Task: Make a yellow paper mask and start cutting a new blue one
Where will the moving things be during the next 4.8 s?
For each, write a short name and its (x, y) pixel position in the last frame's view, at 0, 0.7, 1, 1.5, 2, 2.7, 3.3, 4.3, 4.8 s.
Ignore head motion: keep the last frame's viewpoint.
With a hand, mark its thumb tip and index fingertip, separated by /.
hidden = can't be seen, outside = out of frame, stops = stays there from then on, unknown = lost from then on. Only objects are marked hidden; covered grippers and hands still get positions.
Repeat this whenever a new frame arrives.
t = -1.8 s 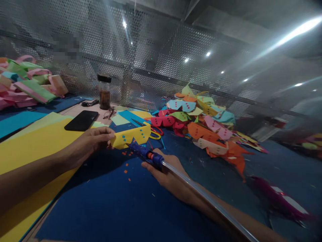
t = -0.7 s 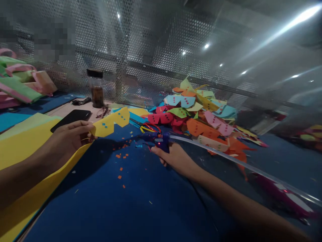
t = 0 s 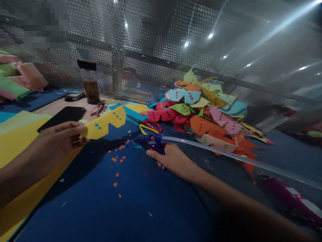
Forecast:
yellow paper glasses mask with blue dots: (106, 122) (112, 128) (117, 135) (120, 139) (121, 139) (121, 140) (119, 136) (119, 141) (119, 142)
blue hot glue gun with glue stick: (151, 142) (157, 150) (154, 157) (146, 165) (144, 165) (143, 167) (160, 157) (173, 155) (170, 153)
left hand: (88, 127)/(85, 130) (94, 133)/(92, 135) (99, 138)/(98, 140) (100, 141)/(98, 144) (100, 141)/(97, 146) (100, 142)/(97, 146) (99, 139)/(96, 142) (98, 143)/(97, 145) (101, 147)/(99, 146)
right hand: (146, 150)/(158, 163) (147, 162)/(152, 163) (142, 173)/(147, 169) (138, 178)/(145, 175) (138, 178)/(148, 177) (137, 181)/(144, 177) (150, 171)/(157, 169) (173, 164)/(175, 153) (174, 166)/(175, 153)

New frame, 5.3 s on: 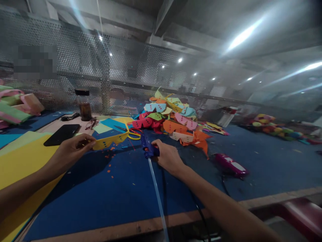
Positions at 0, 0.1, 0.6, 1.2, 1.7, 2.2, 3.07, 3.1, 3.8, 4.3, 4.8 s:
yellow paper glasses mask with blue dots: (112, 140) (112, 140) (110, 139) (110, 140) (110, 140) (111, 142) (122, 142) (123, 141) (129, 138) (125, 151) (126, 150)
blue hot glue gun with glue stick: (148, 147) (148, 146) (158, 148) (160, 148) (161, 148) (162, 150) hidden hidden hidden (177, 156) (177, 156)
left hand: (99, 144)/(98, 143) (99, 144)/(98, 143) (99, 141)/(96, 142) (97, 142)/(95, 143) (98, 141)/(96, 142) (98, 143)/(97, 144) (110, 133)/(108, 137) (111, 133)/(109, 137) (103, 131)/(105, 124) (111, 142)/(116, 144) (111, 142)/(116, 143)
right hand: (151, 154)/(152, 145) (152, 154)/(152, 145) (157, 152)/(159, 144) (158, 152)/(161, 145) (162, 153)/(160, 147) (164, 155)/(162, 147) (141, 139)/(139, 138) (142, 139)/(140, 139) (147, 136)/(145, 138) (141, 145)/(140, 148) (142, 144)/(141, 146)

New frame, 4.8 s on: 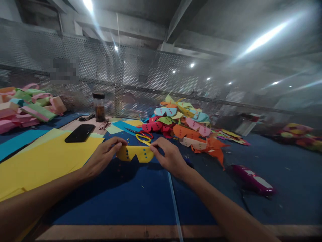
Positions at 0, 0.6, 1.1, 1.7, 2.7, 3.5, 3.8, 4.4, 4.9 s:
left hand: (122, 142)/(127, 144) (122, 143)/(127, 144) (131, 147)/(135, 144) (133, 148)/(133, 143) (128, 149)/(131, 151) (128, 148)/(130, 151) (126, 145)/(129, 146) (126, 147)/(131, 147) (139, 161)/(140, 159)
right hand: (152, 147)/(151, 149) (151, 147)/(151, 149) (150, 148)/(149, 150) (150, 148)/(150, 150) (152, 153)/(147, 147) (151, 147)/(151, 142) (148, 148)/(150, 148) (145, 151)/(147, 151) (142, 154)/(144, 154)

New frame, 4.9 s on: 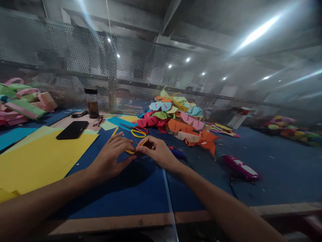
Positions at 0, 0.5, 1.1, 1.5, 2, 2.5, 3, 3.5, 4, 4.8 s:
left hand: (134, 155)/(135, 153) (131, 151)/(131, 153) (132, 150)/(133, 153) (137, 148)/(136, 152) (136, 146)/(138, 147) (137, 147)/(139, 149) (138, 149)/(140, 152) (138, 149)/(139, 152) (136, 148)/(137, 149) (136, 148)/(137, 150)
right hand: (136, 148)/(139, 148) (137, 146)/(139, 148) (137, 146)/(139, 149) (138, 145)/(139, 147) (141, 141)/(141, 146) (139, 144)/(141, 147) (140, 147)/(142, 150) (140, 147)/(141, 148) (140, 149)/(139, 147) (139, 150)/(139, 148)

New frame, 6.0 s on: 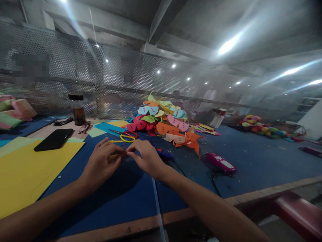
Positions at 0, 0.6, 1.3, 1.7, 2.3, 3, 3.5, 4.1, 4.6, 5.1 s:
left hand: (121, 154)/(124, 155) (122, 153)/(125, 155) (122, 154)/(124, 156) (121, 154)/(125, 156) (120, 154)/(124, 156) (121, 154)/(125, 154) (121, 152)/(124, 154) (121, 152)/(123, 152) (122, 151)/(122, 152) (116, 144)/(118, 151)

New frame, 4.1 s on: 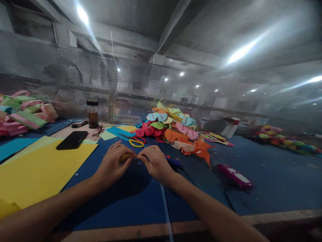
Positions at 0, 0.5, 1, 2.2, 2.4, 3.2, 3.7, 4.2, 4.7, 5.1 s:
yellow paper glasses mask with blue dots: (131, 157) (130, 156) (132, 153) (128, 154) (130, 158) (130, 144) (129, 145) (127, 147) (128, 152) (129, 177)
left hand: (132, 156)/(134, 157) (132, 155)/(133, 156) (128, 149)/(129, 155) (125, 148)/(128, 150) (128, 151)/(131, 154) (114, 134)/(117, 134) (116, 137)/(116, 136) (116, 134)/(116, 137) (119, 137)/(121, 139) (129, 147)/(131, 150)
right hand: (138, 157)/(138, 160) (137, 156)/(140, 160) (138, 154)/(140, 160) (142, 150)/(139, 147) (137, 157)/(136, 152) (146, 147)/(147, 149) (147, 146)/(147, 147) (143, 153)/(142, 154) (143, 150)/(141, 154) (143, 147)/(142, 143)

